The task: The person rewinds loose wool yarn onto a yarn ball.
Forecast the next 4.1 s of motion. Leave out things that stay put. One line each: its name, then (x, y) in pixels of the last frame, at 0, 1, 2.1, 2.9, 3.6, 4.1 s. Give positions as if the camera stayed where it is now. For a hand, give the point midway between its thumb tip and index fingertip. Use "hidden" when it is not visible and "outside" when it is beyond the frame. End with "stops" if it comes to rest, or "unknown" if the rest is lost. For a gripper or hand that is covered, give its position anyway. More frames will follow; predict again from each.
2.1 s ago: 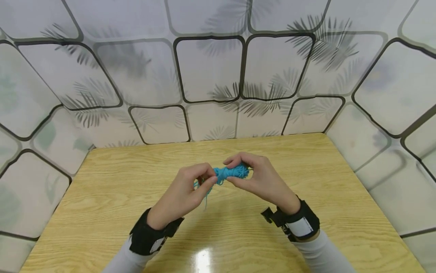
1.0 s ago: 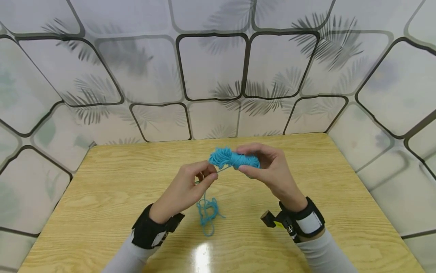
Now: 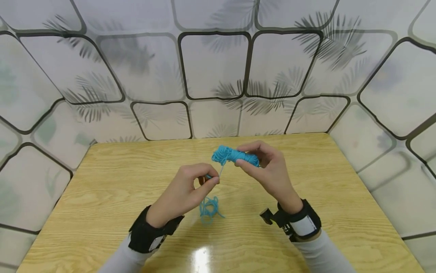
blue yarn ball: (235, 156) (232, 192) (232, 166) (231, 191) (236, 158) (230, 165)
left hand: (219, 182) (216, 179) (222, 185) (218, 185) (226, 198) (227, 194)
right hand: (238, 158) (229, 192) (235, 166) (227, 191) (234, 158) (233, 164)

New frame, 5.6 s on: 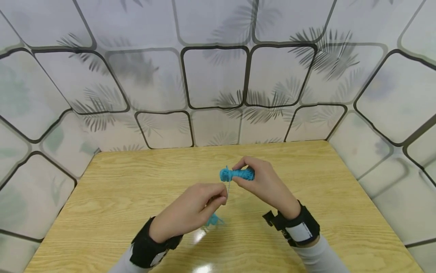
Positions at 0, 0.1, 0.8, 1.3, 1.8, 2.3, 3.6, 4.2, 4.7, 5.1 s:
blue yarn ball: (236, 174) (235, 171) (227, 202) (231, 199) (233, 186) (234, 168) (234, 190) (237, 173) (231, 177) (227, 204)
left hand: (226, 204) (228, 206) (226, 197) (220, 193) (223, 199) (230, 203) (223, 200) (228, 203) (228, 199) (224, 194)
right hand: (232, 174) (231, 170) (227, 199) (227, 201) (230, 187) (232, 167) (231, 192) (233, 173) (233, 176) (227, 203)

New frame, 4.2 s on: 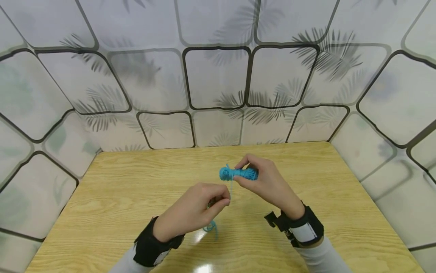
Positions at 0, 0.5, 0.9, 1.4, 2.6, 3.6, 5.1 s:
blue yarn ball: (238, 174) (232, 178) (228, 205) (234, 200) (235, 170) (235, 201) (235, 161)
left hand: (229, 204) (229, 200) (225, 195) (222, 191) (230, 206) (223, 195) (235, 235)
right hand: (234, 174) (234, 177) (228, 204) (229, 202) (234, 168) (230, 202) (239, 158)

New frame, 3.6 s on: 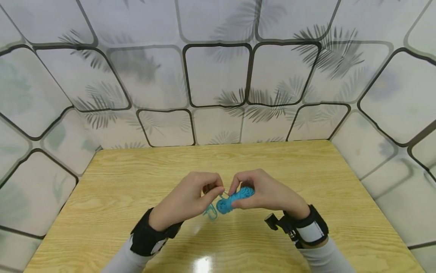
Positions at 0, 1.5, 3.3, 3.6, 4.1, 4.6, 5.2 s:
blue yarn ball: (235, 199) (235, 159) (232, 194) (233, 219) (242, 206) (239, 173) (236, 161)
left hand: (223, 193) (236, 233) unknown
right hand: (230, 200) (240, 156) (238, 187) (235, 215) (237, 208) (234, 173) (240, 159)

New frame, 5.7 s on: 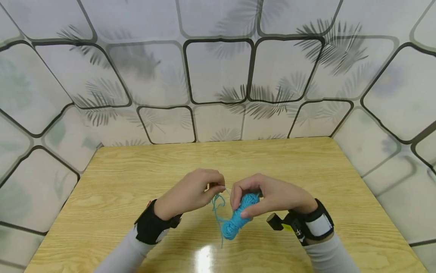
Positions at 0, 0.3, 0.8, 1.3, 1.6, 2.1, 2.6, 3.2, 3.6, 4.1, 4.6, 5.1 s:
blue yarn ball: (240, 216) (243, 201) (241, 171) (235, 164) (236, 188) (239, 212) (236, 180) (234, 172) (235, 202) (238, 192) (242, 164) (241, 165)
left hand: (224, 192) (223, 190) (227, 202) (233, 220) (228, 202) (216, 183) (222, 194) (227, 194) (221, 183) (222, 185) (227, 201) (223, 201)
right hand: (237, 210) (237, 201) (237, 169) (239, 159) (242, 178) (238, 208) (233, 181) (243, 168) (240, 195) (236, 190) (241, 162) (250, 164)

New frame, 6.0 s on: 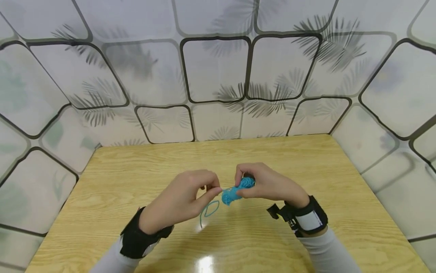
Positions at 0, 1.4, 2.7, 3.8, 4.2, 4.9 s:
blue yarn ball: (238, 190) (234, 210) (236, 163) (234, 175) (235, 202) (239, 199)
left hand: (220, 193) (218, 183) (228, 202) (228, 197) (222, 191) (224, 195)
right hand: (237, 189) (238, 203) (240, 163) (242, 174) (240, 198) (239, 198)

